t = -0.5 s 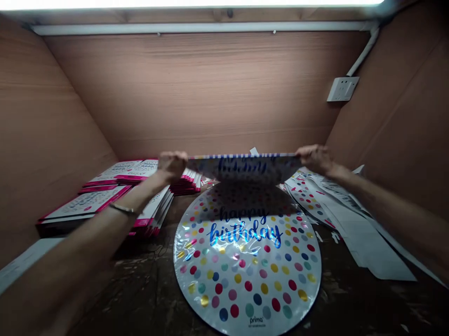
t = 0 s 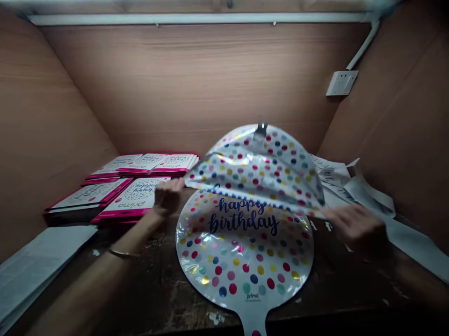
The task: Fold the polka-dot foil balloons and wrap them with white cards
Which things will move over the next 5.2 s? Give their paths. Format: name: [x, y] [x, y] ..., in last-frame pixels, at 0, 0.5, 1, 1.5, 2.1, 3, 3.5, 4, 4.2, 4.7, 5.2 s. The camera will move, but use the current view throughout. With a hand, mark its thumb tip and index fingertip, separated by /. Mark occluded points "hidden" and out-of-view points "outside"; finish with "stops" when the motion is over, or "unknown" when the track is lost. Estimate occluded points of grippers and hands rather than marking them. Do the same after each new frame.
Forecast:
polka-dot birthday foil balloon: [256, 170] [261, 246] [250, 242] [254, 246] [251, 249] [223, 257] [217, 259] [226, 263] [220, 248] [217, 239] [218, 225]
left hand: [180, 184]/[182, 187] [261, 295]/[265, 267] [232, 248]/[230, 259] [235, 256]/[233, 262] [237, 261]/[238, 262] [206, 240]/[204, 221] outside/[216, 295] [212, 321]/[228, 302] [200, 277]/[206, 286] [194, 251]/[199, 252] [212, 219]/[215, 230]
right hand: [333, 215]/[319, 212] [340, 283]/[323, 280] [207, 216]/[205, 212] [220, 215]/[218, 207] [222, 210]/[222, 207] [227, 331]/[221, 327] [220, 331]/[210, 333] [234, 228]/[225, 217] [239, 219]/[230, 216] [224, 259]/[210, 252] [234, 231]/[230, 234]

